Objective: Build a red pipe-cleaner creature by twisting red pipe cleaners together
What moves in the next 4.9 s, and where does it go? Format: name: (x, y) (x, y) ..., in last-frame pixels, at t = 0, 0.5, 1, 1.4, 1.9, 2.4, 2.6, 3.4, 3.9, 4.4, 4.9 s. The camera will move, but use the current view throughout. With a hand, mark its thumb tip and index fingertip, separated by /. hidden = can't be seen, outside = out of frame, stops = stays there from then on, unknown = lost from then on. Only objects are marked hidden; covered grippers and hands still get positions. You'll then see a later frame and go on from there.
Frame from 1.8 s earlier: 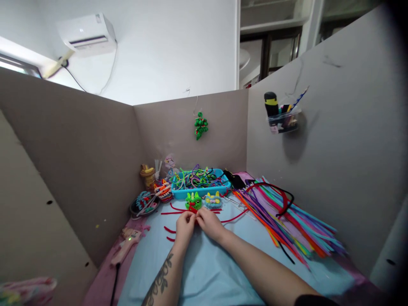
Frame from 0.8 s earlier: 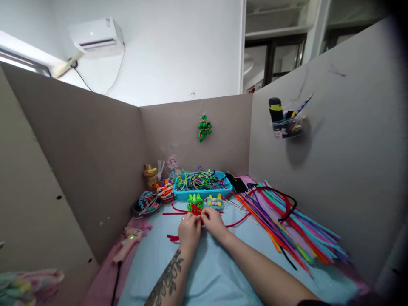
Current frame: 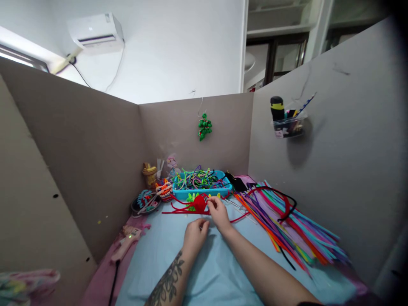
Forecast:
red pipe-cleaner creature: (200, 204) (193, 209) (193, 207) (193, 208) (193, 207) (191, 206) (191, 206) (192, 206) (192, 208) (194, 208) (199, 204)
left hand: (209, 221)/(209, 224) (191, 208)/(190, 207) (192, 210)/(190, 207) (193, 211)/(191, 208) (195, 213)/(191, 204) (192, 210)/(189, 202) (193, 210)/(190, 203) (191, 209)/(189, 204) (194, 209)/(193, 204) (194, 209)/(194, 204) (195, 213)/(187, 206)
right hand: (209, 201)/(207, 201) (201, 210)/(198, 211) (200, 212)/(196, 212) (201, 212)/(199, 215) (201, 213)/(200, 216) (197, 213)/(200, 217) (198, 214)/(201, 218) (200, 214)/(200, 217) (200, 212)/(199, 214) (200, 211)/(202, 209) (202, 207)/(206, 207)

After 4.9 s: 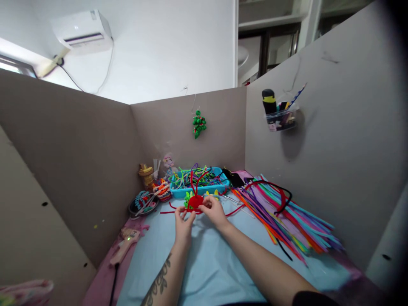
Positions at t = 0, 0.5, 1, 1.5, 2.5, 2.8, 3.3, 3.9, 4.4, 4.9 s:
red pipe-cleaner creature: (196, 202) (193, 204) (180, 204) (180, 203) (191, 205) (194, 206) (189, 205) stops
left hand: (193, 212)/(184, 206) (197, 213)/(195, 207) (184, 207)/(181, 203) (182, 207)/(179, 203) (192, 211)/(191, 207) (196, 213)/(195, 209) (190, 209)/(187, 204) (192, 210)/(189, 205) stops
right hand: (200, 206)/(204, 205) (198, 210)/(201, 209) (210, 202)/(207, 202) (216, 194)/(214, 195) (207, 198)/(211, 199) (203, 206)/(206, 205) (199, 210)/(199, 211) (185, 241)/(183, 247) (199, 207)/(195, 204) (198, 207)/(197, 209)

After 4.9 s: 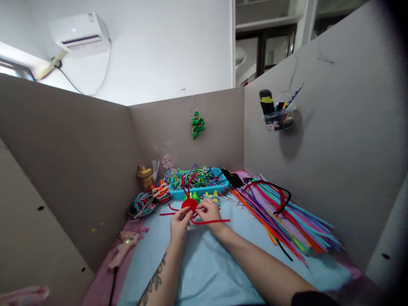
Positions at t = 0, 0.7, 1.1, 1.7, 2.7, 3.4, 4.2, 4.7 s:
left hand: (193, 211)/(190, 207) (193, 212)/(191, 208) (188, 209)/(185, 205) (184, 209)/(181, 206) (194, 212)/(191, 208) (188, 210)/(184, 210) (192, 211)/(187, 211) (192, 211)/(190, 209)
right hand: (197, 208)/(196, 210) (195, 208)/(195, 208) (196, 213)/(193, 206) (206, 197)/(204, 193) (199, 204)/(198, 211) (200, 205)/(200, 206) (197, 208)/(200, 211) (196, 209)/(199, 211)

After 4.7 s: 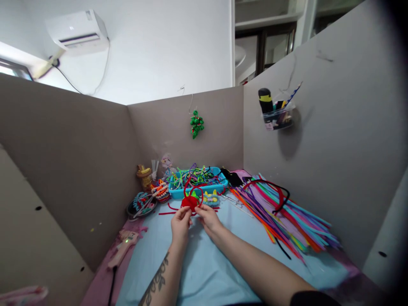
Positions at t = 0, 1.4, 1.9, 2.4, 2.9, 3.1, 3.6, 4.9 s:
red pipe-cleaner creature: (190, 203) (192, 206) (198, 211) (191, 206) (192, 206) (192, 206) (189, 205) (193, 206)
right hand: (195, 208)/(198, 210) (206, 202)/(202, 195) (211, 196)/(207, 194) (213, 191)/(211, 190) (200, 203)/(204, 203) (198, 205)/(201, 208) (193, 218)/(194, 204) (197, 215)/(202, 208)

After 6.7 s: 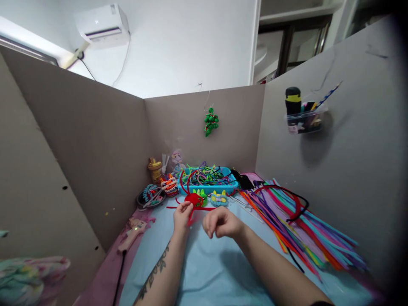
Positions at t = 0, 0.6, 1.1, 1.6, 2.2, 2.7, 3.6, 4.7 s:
red pipe-cleaner creature: (194, 201) (199, 200) (200, 201) (201, 203) (198, 201) (200, 202) (201, 202) (206, 207)
left hand: (193, 205)/(190, 203) (201, 208)/(198, 206) (205, 210)/(200, 207) (205, 212)/(201, 210) (200, 208)/(197, 207) (202, 208)/(198, 208) (203, 209)/(195, 207) (200, 211)/(200, 208)
right hand: (216, 237)/(210, 233) (205, 206)/(203, 207) (205, 207)/(208, 206) (207, 208)/(209, 210) (204, 206)/(205, 207) (207, 202)/(209, 207) (210, 200)/(208, 199) (211, 201)/(215, 203)

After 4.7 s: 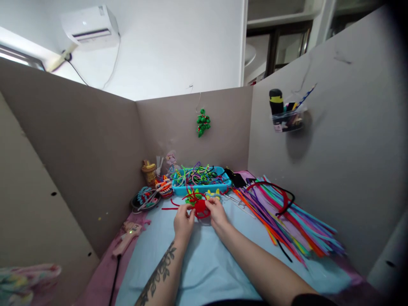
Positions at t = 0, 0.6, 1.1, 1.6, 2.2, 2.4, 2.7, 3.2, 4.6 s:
right hand: (205, 200)/(209, 202) (201, 206)/(204, 206) (198, 210)/(198, 211) (198, 212)/(197, 212) (199, 211)/(198, 210) (203, 207)/(202, 208) (201, 203)/(200, 206) (202, 203)/(203, 208) (205, 201)/(204, 203)

